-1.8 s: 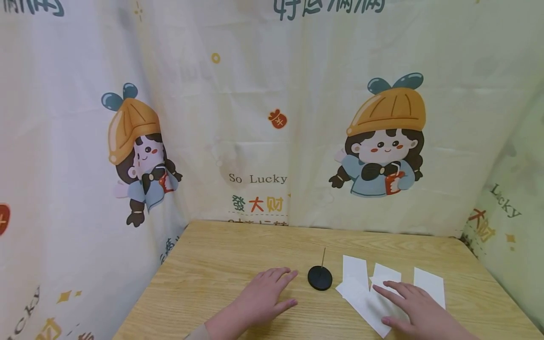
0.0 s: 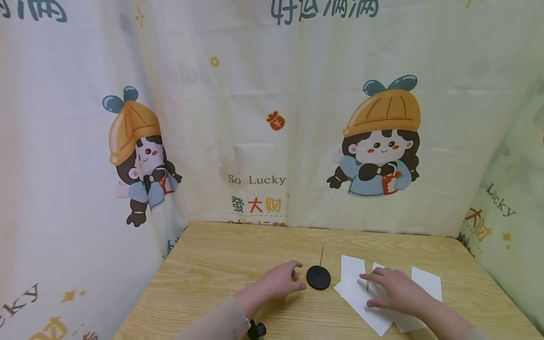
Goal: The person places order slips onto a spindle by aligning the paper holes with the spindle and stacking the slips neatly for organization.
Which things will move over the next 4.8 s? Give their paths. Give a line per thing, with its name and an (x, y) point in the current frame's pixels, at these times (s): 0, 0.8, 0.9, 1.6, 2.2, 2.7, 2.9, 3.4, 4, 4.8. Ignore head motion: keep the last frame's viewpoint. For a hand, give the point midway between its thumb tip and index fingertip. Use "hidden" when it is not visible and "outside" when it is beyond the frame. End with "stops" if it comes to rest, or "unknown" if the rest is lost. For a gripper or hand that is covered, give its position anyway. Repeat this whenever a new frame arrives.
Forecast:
white paper order slip: (365, 305) (365, 305) (365, 305) (365, 305) (365, 305) (365, 305) (364, 305) (365, 304) (364, 300) (361, 290)
right hand: (365, 296) (356, 291) (355, 289) (352, 291) (353, 291) (354, 291) (354, 290) (353, 288) (354, 279) (360, 270)

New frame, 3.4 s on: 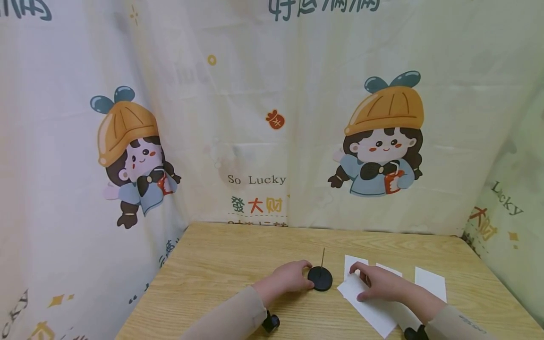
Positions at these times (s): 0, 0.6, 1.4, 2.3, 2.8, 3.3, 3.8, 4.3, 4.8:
white paper order slip: (367, 306) (366, 302) (363, 292) (358, 281) (355, 278) (350, 276) (346, 274) stops
left hand: (313, 280) (314, 281) (314, 281) (314, 280) (314, 281) (311, 270) (315, 256) (324, 249) (327, 249)
right hand: (355, 290) (356, 280) (361, 271) (361, 260) (358, 257) (355, 254) (351, 253) stops

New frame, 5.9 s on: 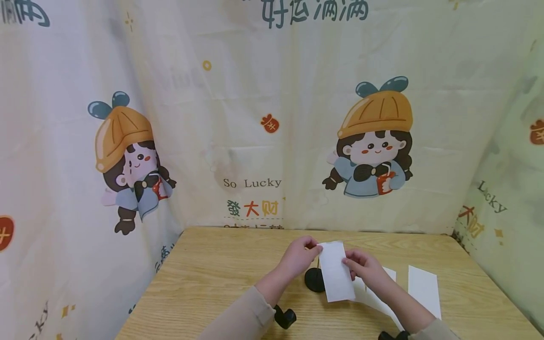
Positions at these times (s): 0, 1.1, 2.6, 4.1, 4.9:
white paper order slip: (337, 271) (334, 273) (333, 284) (336, 294) (333, 301)
left hand: (322, 252) (320, 250) (318, 260) (316, 274) (313, 280)
right hand: (342, 262) (343, 268) (341, 281) (343, 289) (343, 298)

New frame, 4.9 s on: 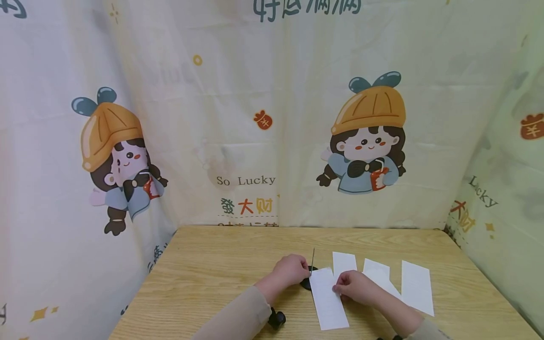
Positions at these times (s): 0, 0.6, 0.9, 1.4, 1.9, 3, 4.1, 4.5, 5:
white paper order slip: (344, 265) (344, 265) (344, 265) (344, 265) (344, 265) (344, 265) (348, 278) (349, 276) (353, 272)
right hand: (337, 295) (337, 296) (337, 295) (345, 289) (355, 283) (352, 266) (352, 266) (356, 260) (357, 252)

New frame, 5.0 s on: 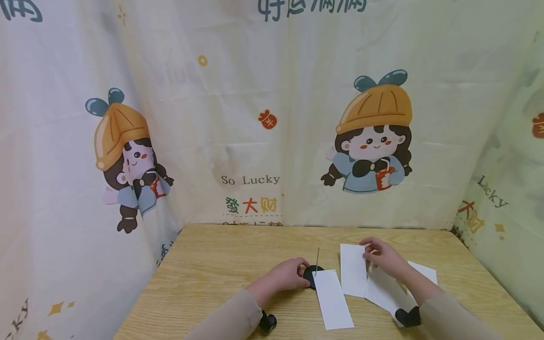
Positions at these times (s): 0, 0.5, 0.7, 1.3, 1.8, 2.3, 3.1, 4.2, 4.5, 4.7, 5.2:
white paper order slip: (354, 270) (353, 268) (354, 266) (356, 263) (351, 269) (347, 273) (337, 272) (334, 271) stops
left hand: (310, 281) (310, 280) (310, 280) (309, 280) (309, 280) (309, 271) (319, 254) (321, 248) stops
right hand: (362, 252) (362, 247) (363, 245) (366, 240) (360, 245) (355, 248) (345, 247) (342, 247) (342, 246) (341, 252) (340, 254)

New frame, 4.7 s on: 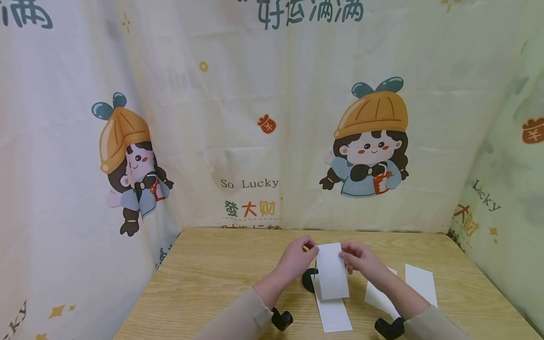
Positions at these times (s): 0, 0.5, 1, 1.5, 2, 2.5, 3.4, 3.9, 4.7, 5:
white paper order slip: (332, 270) (332, 272) (332, 272) (331, 272) (330, 271) (332, 273) (331, 279) (330, 284) (331, 295) (332, 297)
left hand: (319, 251) (319, 250) (320, 250) (317, 248) (317, 250) (317, 250) (315, 258) (314, 263) (313, 271) (313, 274)
right hand: (339, 255) (338, 257) (339, 256) (338, 256) (339, 262) (340, 264) (340, 272) (339, 279) (340, 288) (340, 291)

